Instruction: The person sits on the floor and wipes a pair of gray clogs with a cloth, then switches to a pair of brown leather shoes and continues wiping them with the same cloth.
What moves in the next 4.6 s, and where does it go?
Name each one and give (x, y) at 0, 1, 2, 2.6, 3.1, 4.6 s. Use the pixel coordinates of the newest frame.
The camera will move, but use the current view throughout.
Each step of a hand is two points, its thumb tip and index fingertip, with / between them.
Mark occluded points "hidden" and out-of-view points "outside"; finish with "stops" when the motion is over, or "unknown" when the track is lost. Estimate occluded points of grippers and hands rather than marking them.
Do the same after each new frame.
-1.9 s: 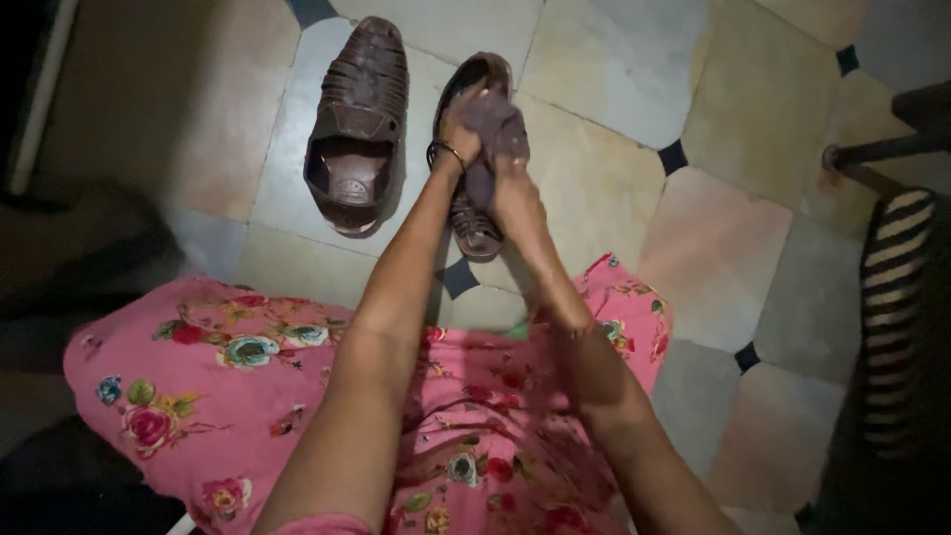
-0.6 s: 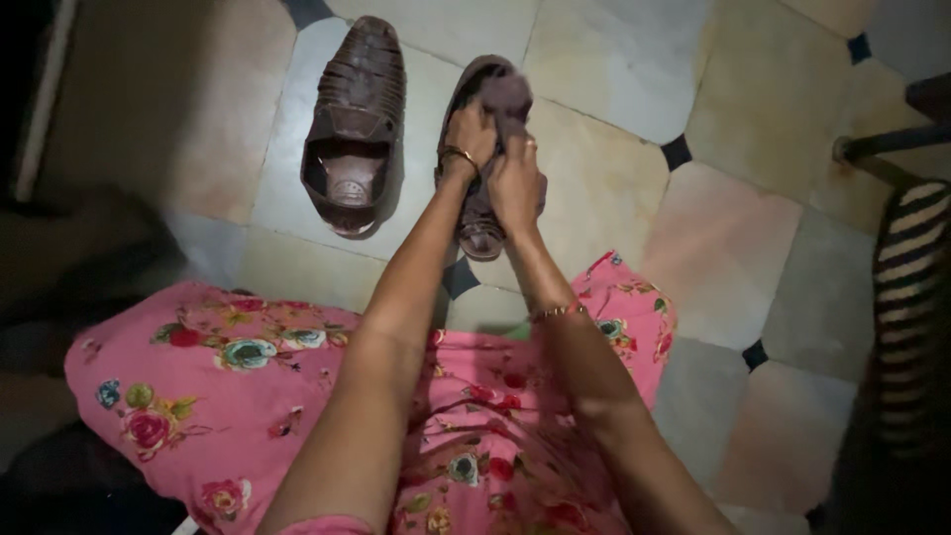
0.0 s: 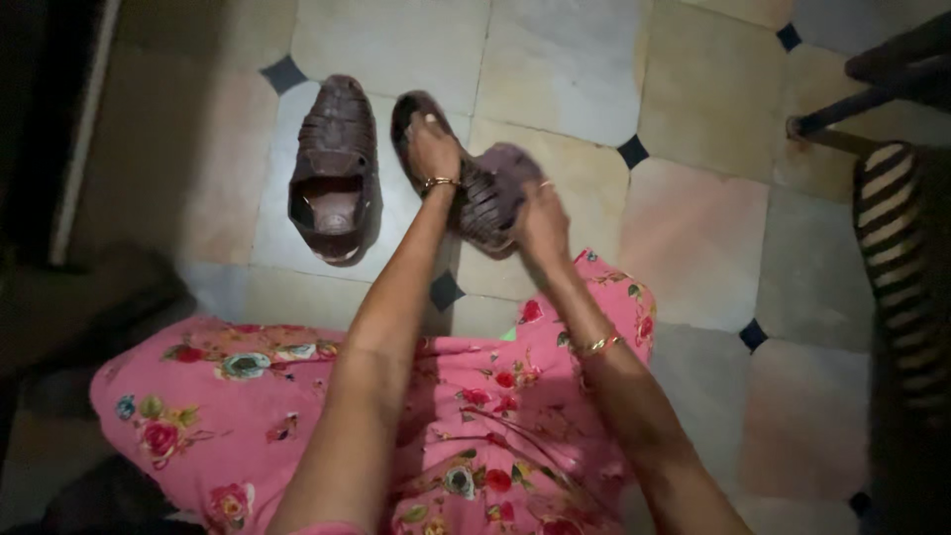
brown leather shoe: (461, 178) (454, 188) (451, 147) (447, 154) (450, 146) (453, 158)
dark purple-gray cloth: (508, 178) (497, 141) (467, 150) (448, 100) (466, 162) (473, 151)
left hand: (430, 116)/(418, 112) (476, 189)/(478, 185) (457, 145)/(470, 147) (456, 146)/(462, 150) (461, 155)/(468, 149) (403, 160)/(412, 164)
right hand: (530, 204)/(527, 188) (487, 163)/(489, 137) (464, 186)/(466, 157) (457, 78)/(460, 49) (456, 193)/(463, 162) (483, 179)/(500, 154)

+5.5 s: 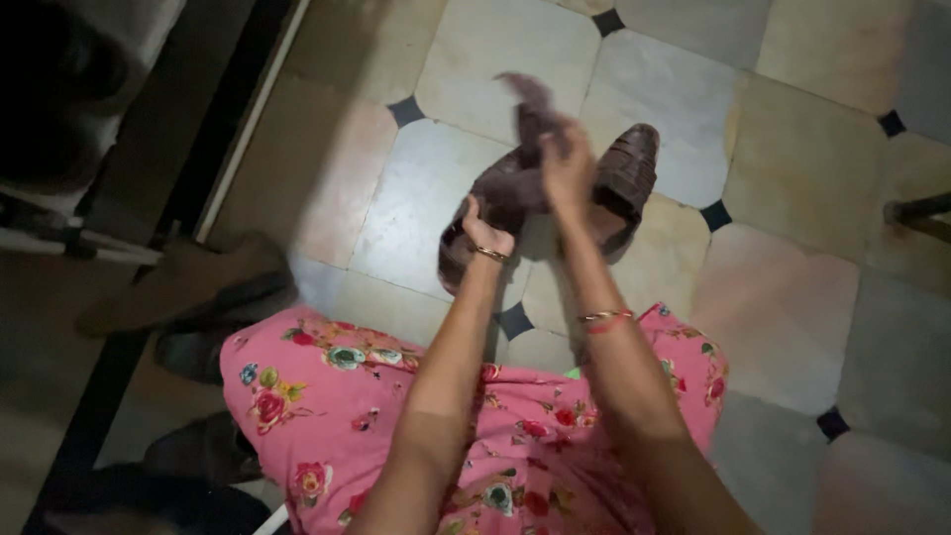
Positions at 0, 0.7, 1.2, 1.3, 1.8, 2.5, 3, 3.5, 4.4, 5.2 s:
brown leather shoe: (490, 205) (500, 218) (508, 216) (508, 214) (504, 207) (506, 219) (502, 215) (507, 218) (504, 207) (504, 211)
dark purple-gray cloth: (532, 137) (501, 146) (493, 185) (498, 175) (507, 120) (508, 165) (526, 120) (520, 193) (516, 160) (510, 163)
left hand: (492, 188)/(502, 174) (473, 194)/(496, 181) (466, 191)/(500, 180) (466, 191)/(499, 176) (461, 185)/(501, 167) (466, 189)/(495, 172) (462, 187)/(509, 169) (465, 189)/(498, 177) (466, 179)/(503, 163) (468, 181)/(504, 166)
right hand: (548, 138)/(554, 118) (516, 159)/(513, 150) (512, 224)/(492, 203) (499, 210)/(495, 188) (506, 146)/(516, 137) (504, 200)/(495, 183) (529, 141)/(532, 120) (521, 221)/(518, 198) (534, 185)/(523, 151) (523, 178)/(524, 155)

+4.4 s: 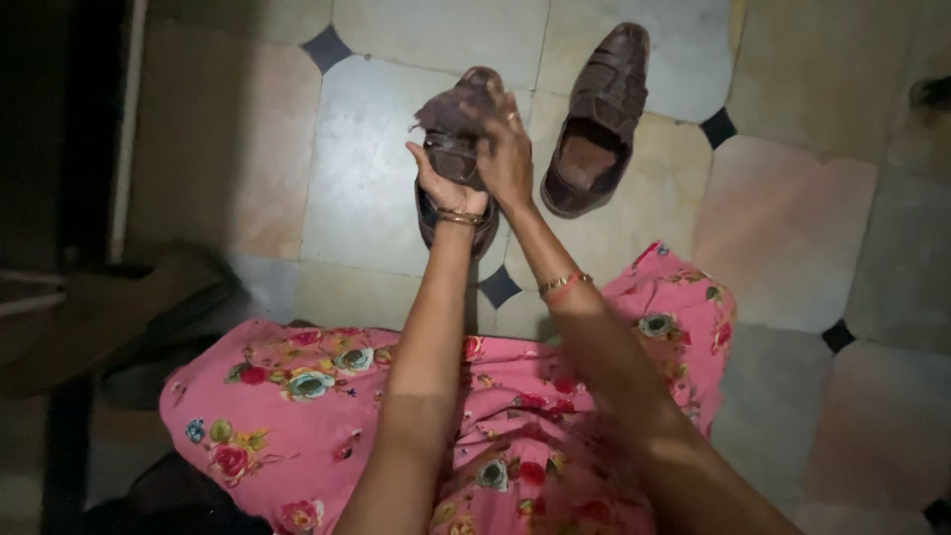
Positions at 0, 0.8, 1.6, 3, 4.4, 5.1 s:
brown leather shoe: (461, 160) (461, 165) (475, 149) (457, 135) stops
dark purple-gray cloth: (461, 113) (455, 115) (508, 148) (454, 167) (457, 137) (460, 106)
left hand: (406, 144)/(447, 116) (409, 147)/(448, 120) (408, 161)/(446, 133) (442, 138)/(468, 135) (453, 134)/(473, 124) (453, 134)/(464, 116)
right hand: (487, 141)/(467, 102) (474, 131)/(471, 102) (516, 167)/(522, 142) (471, 212)/(469, 169) (476, 170)/(460, 121) (464, 136)/(449, 92)

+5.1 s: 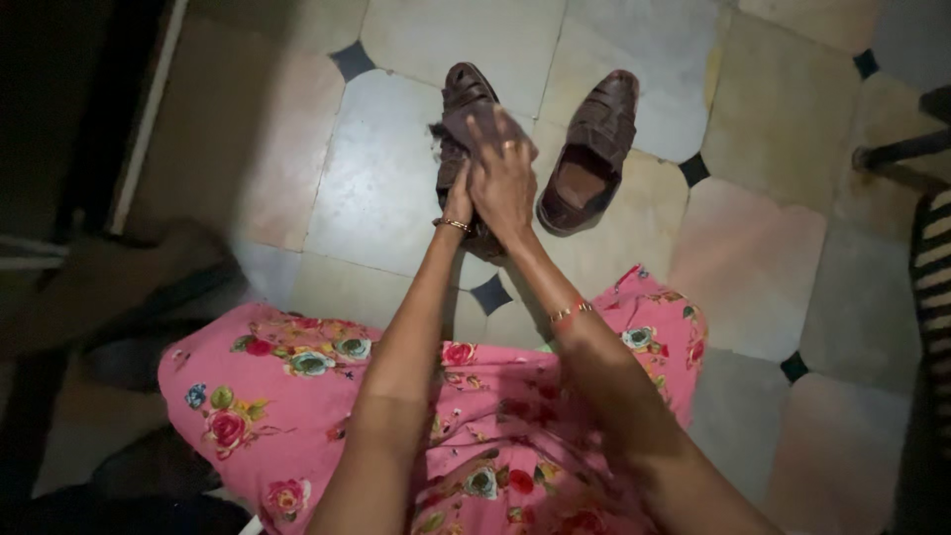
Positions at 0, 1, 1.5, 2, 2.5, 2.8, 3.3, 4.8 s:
brown leather shoe: (471, 158) (473, 161) (471, 152) (474, 147) (478, 158) (472, 164) (476, 155) (476, 235)
dark purple-gray cloth: (480, 132) (474, 97) (472, 128) (490, 171) (481, 90) (477, 127) (508, 219) (533, 163)
left hand: (465, 160)/(477, 145) (470, 160)/(484, 149) (462, 154)/(474, 144) (465, 154)/(488, 149) (471, 161)/(481, 151) (467, 164)/(481, 148) (467, 154)/(492, 161) (497, 162)/(505, 162)
right hand: (480, 160)/(471, 119) (472, 103)/(455, 66) (483, 163)/(473, 124) (501, 199)/(494, 163) (462, 90)/(457, 56) (475, 151)/(468, 113) (477, 268)/(502, 223) (530, 183)/(521, 179)

